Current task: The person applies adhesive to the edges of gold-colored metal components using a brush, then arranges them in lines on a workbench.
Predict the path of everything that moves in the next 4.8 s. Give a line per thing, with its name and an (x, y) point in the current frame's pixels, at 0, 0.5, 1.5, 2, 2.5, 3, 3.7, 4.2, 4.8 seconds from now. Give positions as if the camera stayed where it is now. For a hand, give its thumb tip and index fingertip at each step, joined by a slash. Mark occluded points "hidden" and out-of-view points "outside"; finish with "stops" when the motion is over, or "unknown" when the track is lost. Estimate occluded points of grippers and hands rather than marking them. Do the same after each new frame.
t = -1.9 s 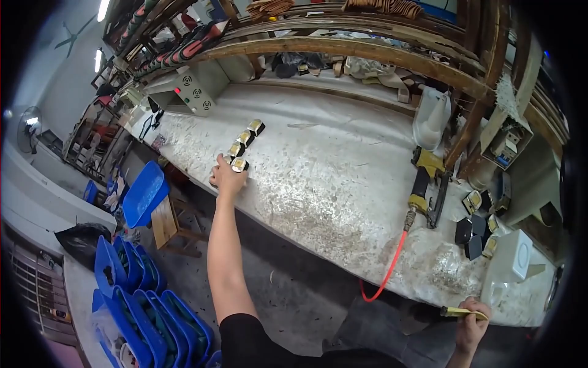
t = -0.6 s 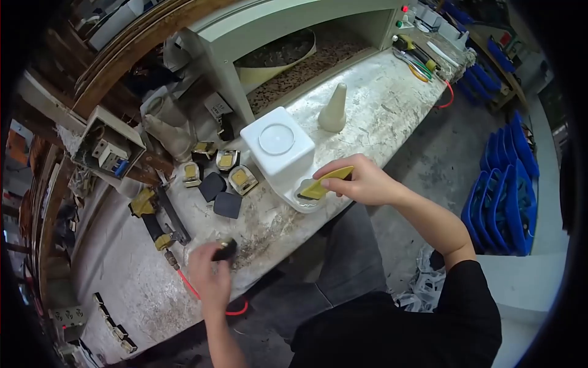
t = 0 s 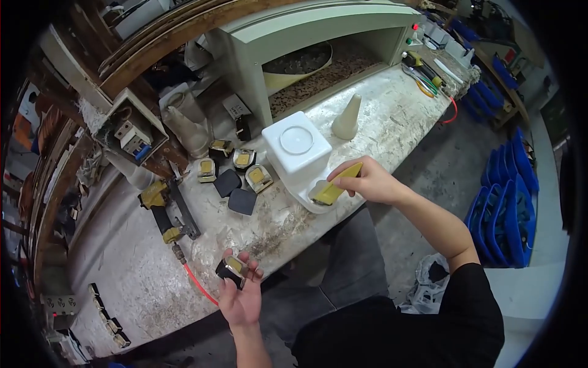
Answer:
yellow glue brush: (336, 185) (345, 201) (349, 299) (352, 299) (317, 340) (302, 360) (328, 316) (293, 281) (269, 248)
gold and black metal component: (231, 270) (259, 278) (299, 295) (299, 301) (288, 325) (262, 339) (200, 302) (142, 273) (92, 305)
left hand: (238, 282)/(229, 251) (262, 294)/(242, 265) (313, 297)/(305, 327) (313, 300)/(282, 325) (311, 340)/(265, 314) (268, 366)/(235, 311) (202, 319)/(176, 285) (145, 288)/(129, 283) (98, 307)/(84, 314)
right hand: (341, 183)/(334, 184) (349, 201)/(340, 197) (364, 299)/(352, 292) (373, 303)/(362, 302) (347, 324)/(335, 332) (326, 336)/(311, 352) (335, 319)/(323, 322) (299, 287)/(292, 274) (271, 247)/(270, 237)

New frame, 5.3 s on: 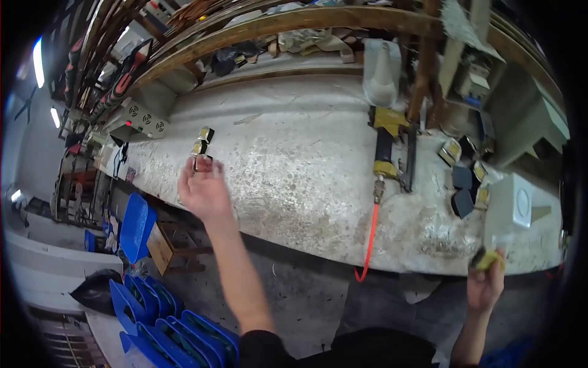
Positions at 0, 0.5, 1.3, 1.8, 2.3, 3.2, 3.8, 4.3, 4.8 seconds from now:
yellow glue brush: (486, 259) (523, 262) (536, 260) (536, 260) (514, 255) (517, 264) (513, 258) (511, 274) (526, 313)
gold and black metal component: (462, 202) (462, 202) (462, 202) (462, 202) (457, 222) (432, 284) (432, 287) (431, 287) (454, 289)
left hand: (184, 173)/(190, 160) (351, 216)/(358, 206) (474, 217)/(494, 210) (480, 255)/(480, 234) (463, 229)/(460, 208) (427, 302)/(428, 270) (426, 306)/(429, 275) (427, 304)/(429, 274) (448, 299)/(453, 286)
right hand: (497, 264)/(495, 251) (528, 264)/(528, 262) (505, 266)/(517, 229) (522, 260)/(527, 245) (512, 258)/(517, 252) (520, 261)/(518, 256) (515, 261)/(512, 255) (513, 275)/(511, 269) (528, 315)/(532, 304)

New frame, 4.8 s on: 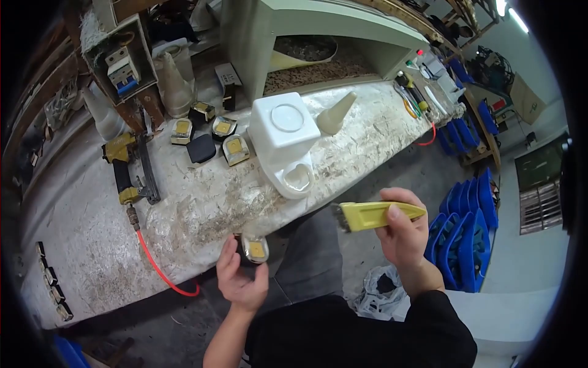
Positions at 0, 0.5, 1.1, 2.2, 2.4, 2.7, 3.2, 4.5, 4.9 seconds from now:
yellow glue brush: (377, 215) (337, 275) (345, 292) outside outside outside (239, 261) (255, 157) (297, 172)
gold and black metal component: (253, 249) (274, 271) (259, 279) (218, 339) (208, 337) (203, 332) (109, 231) (46, 255) (46, 255)
left hand: (261, 260)/(237, 252) (284, 275)/(276, 299) (276, 288)/(259, 312) outside/(189, 313) (199, 367)/(183, 312) (190, 358)/(179, 306) (102, 245)/(96, 224) (29, 249)/(25, 243) (128, 198)/(138, 181)
right hand: (387, 213)/(380, 199) (340, 275)/(334, 266) (334, 301)/(332, 298) (295, 364)/outside (275, 361)/outside (262, 354)/(250, 363) (260, 241)/(240, 233) (275, 156)/(247, 145) (321, 162)/(301, 148)

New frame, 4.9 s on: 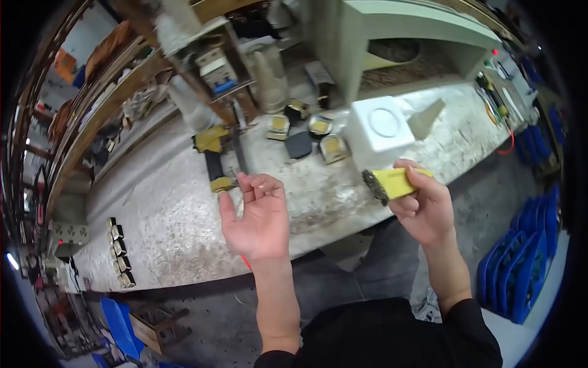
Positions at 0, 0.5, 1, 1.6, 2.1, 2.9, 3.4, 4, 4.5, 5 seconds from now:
yellow glue brush: (395, 183) (396, 172) (435, 138) (426, 181) (422, 197) (420, 271) (424, 313) (410, 308) (379, 335) (369, 315)
gold and black metal component: (334, 148) (334, 148) (334, 148) (331, 166) (340, 193) (360, 262) (356, 267) (341, 290) (323, 310) (305, 303)
left hand: (226, 193)/(237, 178) (289, 183)/(308, 165) (289, 163)/(297, 146) (332, 177)/(337, 149) (332, 207)/(342, 177) (375, 262)/(365, 286) (373, 265)/(354, 283) (361, 310)/(337, 277) (328, 348)/(322, 274) (304, 338)/(298, 268)
right hand: (416, 174)/(400, 159) (414, 177)/(405, 158) (453, 147)/(447, 128) (437, 175)/(426, 165) (437, 194)/(425, 182) (427, 272)/(424, 260) (435, 294)/(439, 292) (432, 314)/(431, 324) (406, 326)/(396, 337) (391, 308)/(382, 319)

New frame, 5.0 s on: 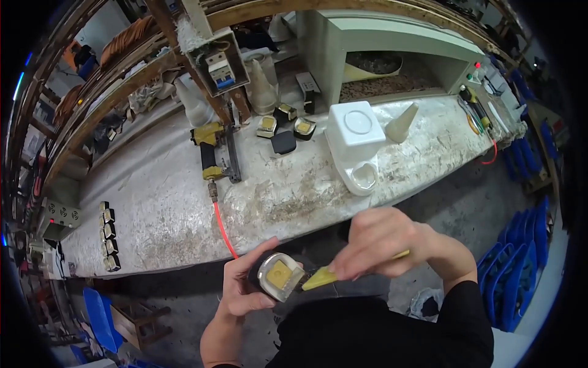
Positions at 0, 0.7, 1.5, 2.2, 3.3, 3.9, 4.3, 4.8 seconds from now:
yellow glue brush: (333, 274) (338, 244) hidden (287, 194) (411, 164) (393, 162) (355, 164) (343, 193)
gold and black metal component: (278, 275) (180, 207) hidden (100, 198) (106, 202) stops
gold and black metal component: (266, 126) (266, 126) (266, 126) (266, 126) (262, 124) (248, 164) (273, 176) (291, 200)
left hand: (274, 306)/(272, 236) (178, 221)/(163, 201) unknown
right hand: (353, 269)/(345, 278) (341, 245)/(330, 238) unknown

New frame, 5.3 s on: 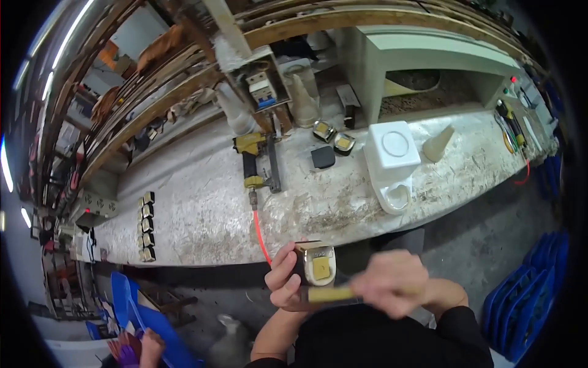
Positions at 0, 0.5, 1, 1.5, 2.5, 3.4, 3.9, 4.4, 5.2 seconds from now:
yellow glue brush: (342, 293) (346, 306) (323, 355) (316, 344) (294, 292) (423, 190) (407, 185) stops
gold and black metal component: (317, 265) (294, 292) (298, 305) (291, 305) (214, 214) (157, 253) stops
left hand: (324, 262)/(301, 276) (305, 310)/(269, 286) (297, 333)/(281, 281) (274, 326)/(281, 279) (215, 219)/(190, 215) (187, 260)/(180, 253) (286, 224)/(304, 217) (290, 221)/(309, 213) (292, 208)/(309, 200)
right hand: (370, 289)/(360, 286) (361, 299)/(361, 295) (349, 342)/(338, 351) (339, 332)/(330, 340) (304, 296)/(300, 292) (428, 187)/(427, 181) (419, 181)/(427, 169) (340, 265)/(339, 257) (360, 248)/(361, 245)

